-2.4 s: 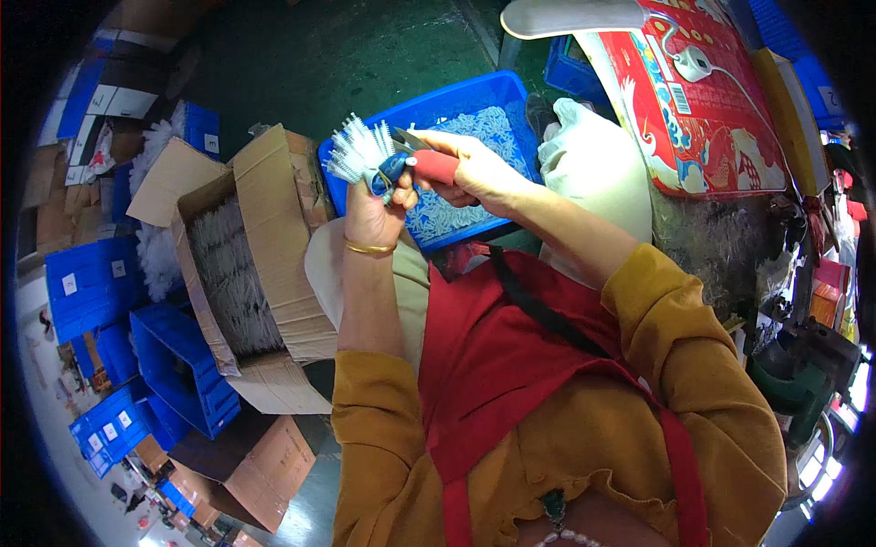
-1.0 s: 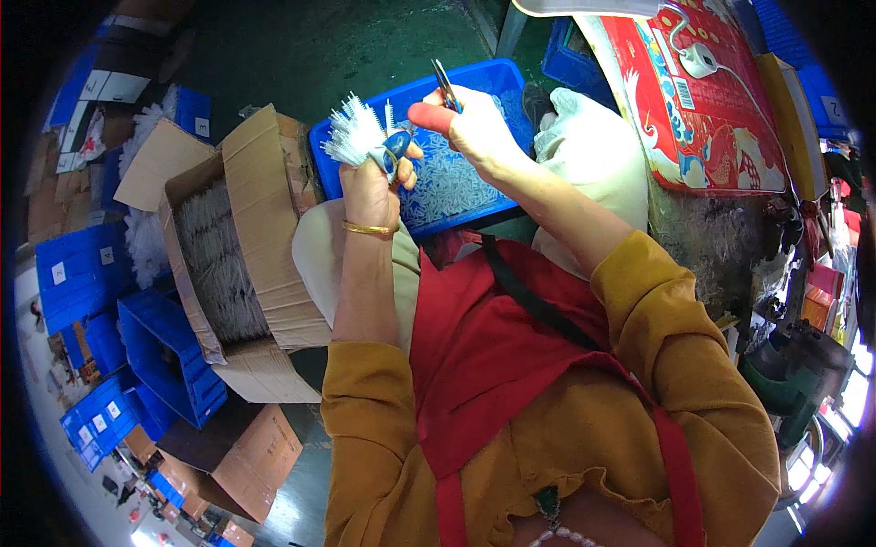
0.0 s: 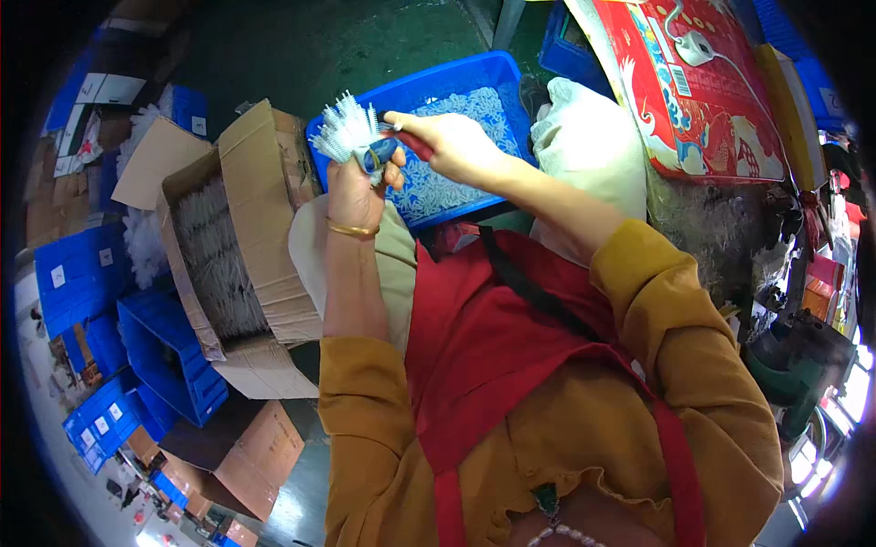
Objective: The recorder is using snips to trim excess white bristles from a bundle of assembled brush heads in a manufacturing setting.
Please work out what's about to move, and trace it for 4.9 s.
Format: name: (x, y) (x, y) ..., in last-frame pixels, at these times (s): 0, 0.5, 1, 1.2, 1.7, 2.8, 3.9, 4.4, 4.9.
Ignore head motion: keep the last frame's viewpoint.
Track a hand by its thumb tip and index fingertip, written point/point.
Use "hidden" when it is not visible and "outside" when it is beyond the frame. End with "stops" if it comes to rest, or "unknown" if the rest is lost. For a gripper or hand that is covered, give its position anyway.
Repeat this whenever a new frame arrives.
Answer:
bundle of white bristle brushes: (349, 134) (354, 128) (367, 117) (362, 116) (372, 119) (347, 124) (347, 127) (364, 130) (370, 123)
metal thread snips: (397, 131) (419, 98) (448, 90) (440, 86) (450, 68) (399, 112) (401, 108) (422, 92) (451, 86)
left hand: (363, 134)/(385, 133) (364, 126)/(388, 121) (384, 122)/(409, 126) (378, 117)/(404, 120) (393, 130)/(401, 126) (375, 129)/(389, 127) (364, 129)/(389, 130) (372, 128)/(399, 119) (394, 127)/(412, 124)
right hand: (416, 141)/(392, 123) (400, 122)/(407, 121) (405, 109)/(418, 112) (405, 101)/(407, 106) (413, 91)/(414, 87) (405, 127)/(397, 136) (409, 120)/(406, 137) (400, 127)/(405, 119) (412, 111)/(417, 110)

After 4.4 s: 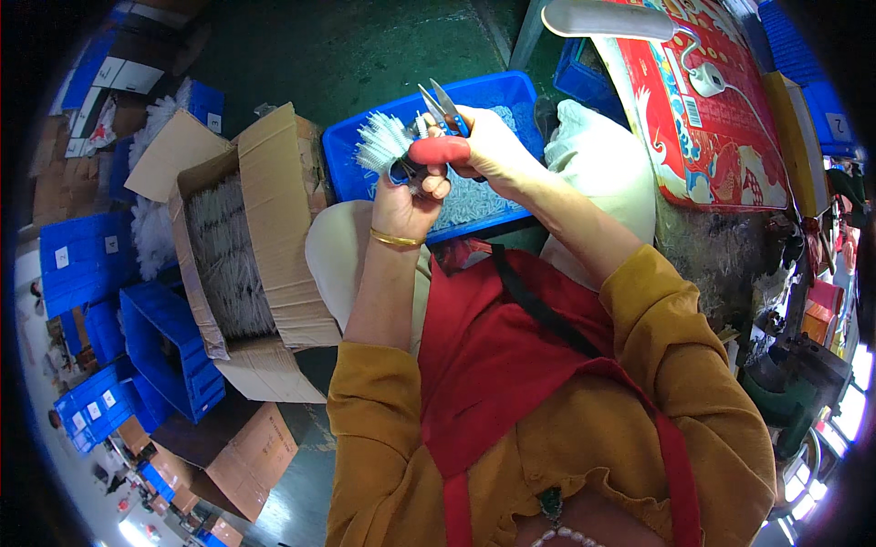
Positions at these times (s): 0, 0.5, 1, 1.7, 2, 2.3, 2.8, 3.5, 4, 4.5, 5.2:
bundle of white bristle brushes: (387, 146) (394, 140) (398, 138) (370, 138) (374, 142) (372, 142) (359, 143) (393, 141) (389, 141) (381, 169) (346, 128)
metal thread snips: (448, 115) (475, 110) (461, 100) (436, 126) (432, 130) (410, 144) (458, 114) (470, 107) (456, 121) (441, 136) (451, 79)
left hand: (395, 145)/(422, 138) (417, 146)/(435, 145) (420, 143)/(436, 139) (394, 140)/(412, 137) (393, 143)/(414, 141) (393, 144)/(408, 142) (381, 142)/(402, 140) (418, 146)/(434, 146) (405, 144)/(419, 138) (380, 181)/(415, 183) (376, 121)/(397, 111)
right hand: (425, 148)/(429, 139) (437, 132)/(441, 131) (433, 123)/(442, 130) (438, 134)/(441, 151) (432, 141)/(436, 158) (428, 152)/(417, 133) (430, 139)/(436, 139) (439, 123)/(445, 129) (427, 157)/(427, 144) (419, 181)/(428, 167) (431, 102)/(450, 82)

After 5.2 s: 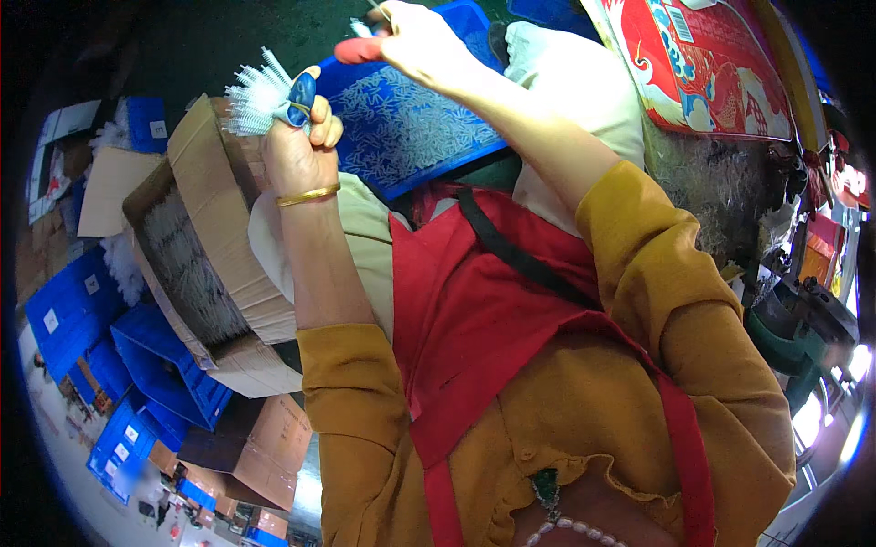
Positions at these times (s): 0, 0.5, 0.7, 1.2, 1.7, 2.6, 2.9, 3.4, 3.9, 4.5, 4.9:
bundle of white bristle brushes: (264, 101) (207, 139) (198, 156) (187, 104) (213, 45) (282, 55) (292, 66) (269, 69) (280, 67) (285, 55) (276, 59)
metal thread snips: (379, 16) outside outside outside (358, 11) outside (395, 1) (388, 12) (379, 8) outside outside
left hand: (296, 84)/(320, 66) (226, 115)/(247, 99) (216, 139)/(237, 119) (217, 83)/(244, 66) (259, 46)/(266, 43) (312, 58)/(340, 59) (323, 60)/(339, 55) (290, 67)/(317, 64) (299, 64)/(331, 53) (322, 57)/(337, 50) (315, 57)/(333, 46)
right hand: (359, 46)/(380, 19) outside (368, 4)/(360, 13) outside/(364, 22) (323, 13)/(287, 38) (320, 6)/(340, 22) (342, 31)/(370, 39) (332, 47)/(348, 42) (340, 48)/(350, 48) (335, 14)/(349, 16) (338, 10)/(353, 23)

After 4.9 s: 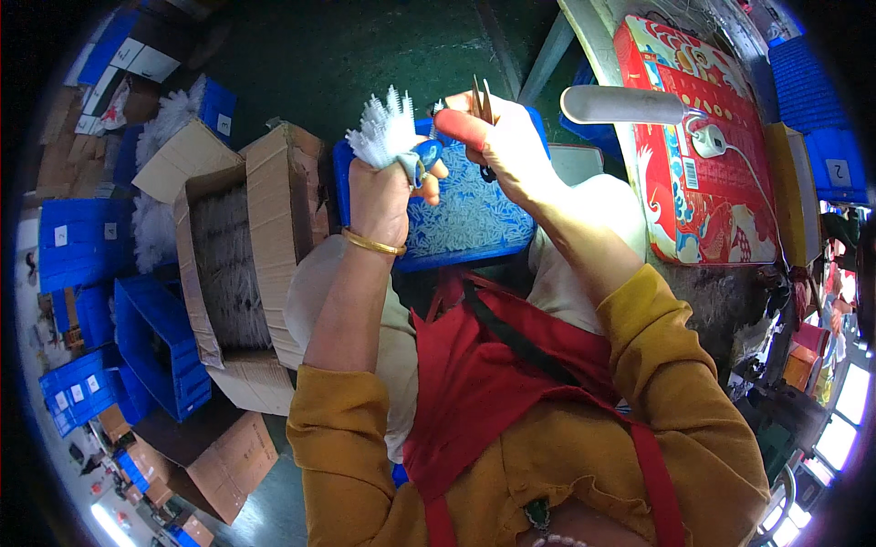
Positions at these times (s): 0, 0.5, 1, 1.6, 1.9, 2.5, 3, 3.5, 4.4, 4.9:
bundle of white bristle brushes: (385, 135) (367, 130) (381, 138) (384, 128) (400, 131) (393, 132) (375, 129) (388, 141) (374, 135) (371, 131)
metal thread snips: (483, 111) (490, 111) (477, 123) (480, 123) (483, 109) (479, 117) (493, 117) (480, 129) (487, 102) (466, 158)
left hand: (415, 147)/(430, 143) (394, 141)/(428, 141) (405, 138)/(433, 139) (415, 144)/(427, 148) (416, 143)/(429, 153) (420, 146)/(436, 143) (392, 141)/(432, 142) (410, 142)/(437, 143) (409, 134)/(427, 132) (395, 133)/(407, 125)
right hand: (447, 119)/(451, 130) (445, 128)/(445, 128) (445, 151)/(449, 143) (445, 131)/(447, 134) (438, 121)/(446, 118) (439, 136)/(449, 128) (456, 128)/(447, 126) (442, 139)/(437, 138) (441, 110)/(445, 114) (432, 158)/(435, 144)

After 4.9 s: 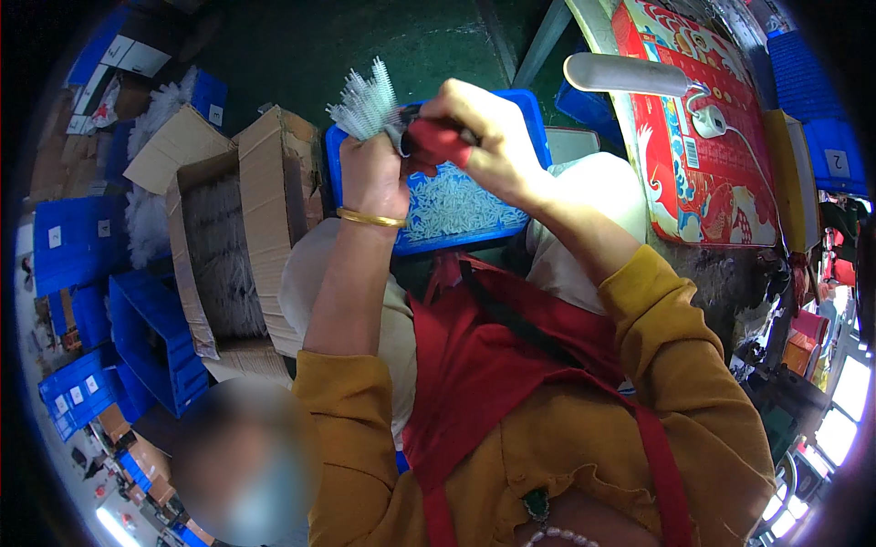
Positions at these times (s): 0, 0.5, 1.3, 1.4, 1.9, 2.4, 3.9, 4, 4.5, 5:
bundle of white bristle brushes: (367, 109) (385, 112) (406, 118) (403, 116) (384, 113) (362, 113) (385, 106) (381, 108) (387, 118) (380, 109)
metal thread snips: (465, 134) (484, 104) (482, 87) (483, 84) (477, 115) (478, 104) (449, 137) (442, 155) (483, 111) (486, 84)
left hand: (392, 111)/(404, 103) (404, 115)/(433, 111) (423, 130)/(443, 140) (423, 127)/(442, 137) (416, 125)/(431, 119) (399, 116)/(430, 113) (412, 114)/(422, 114) (405, 115)/(417, 113) (412, 123)/(435, 125) (412, 119)/(428, 115)
right hand: (430, 135)/(433, 120) (447, 120)/(439, 106) (441, 98)/(450, 110) (443, 95)/(451, 108) (439, 124)/(446, 115) (442, 129)/(432, 103) (437, 135)/(441, 118) (434, 146)/(434, 126) (448, 120)/(439, 118) (447, 94)/(454, 93)

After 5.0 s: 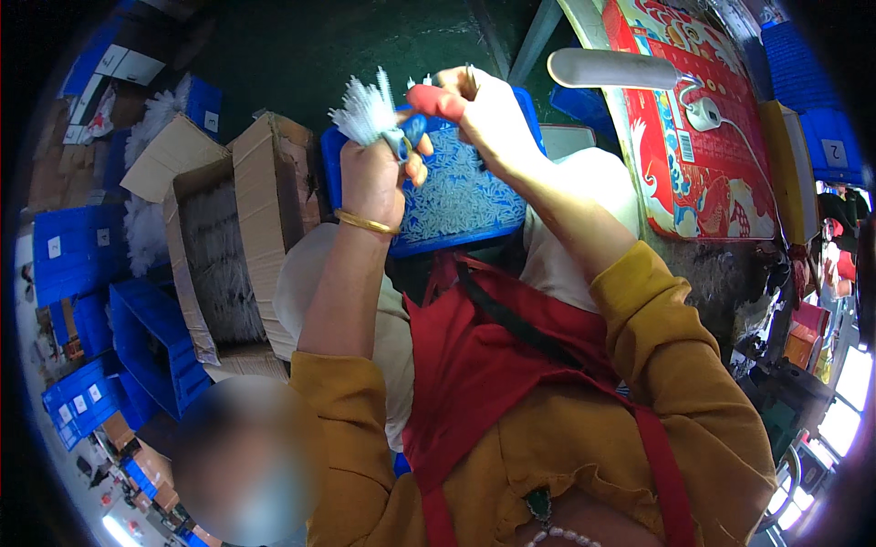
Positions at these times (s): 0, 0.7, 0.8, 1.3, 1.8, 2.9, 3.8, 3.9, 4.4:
metal thread snips: (471, 85) (463, 107) (448, 156) (462, 115) (467, 99) (463, 102) (473, 110) (467, 108) (462, 84)
left hand: (399, 123)/(414, 119) (394, 128)/(415, 121) (383, 125)/(405, 116) (380, 114)/(412, 111) (401, 120)/(422, 114) (399, 122)/(416, 111) (402, 122)/(422, 117) (403, 123)/(422, 119) (383, 115)/(399, 111)
right hand: (432, 96)/(439, 95) (419, 122)/(425, 115) (414, 140)/(417, 131) (430, 124)/(417, 109) (442, 102)/(428, 95) (427, 112)/(429, 98) (435, 117)/(436, 114) (432, 112)/(434, 112) (421, 97)/(432, 101)

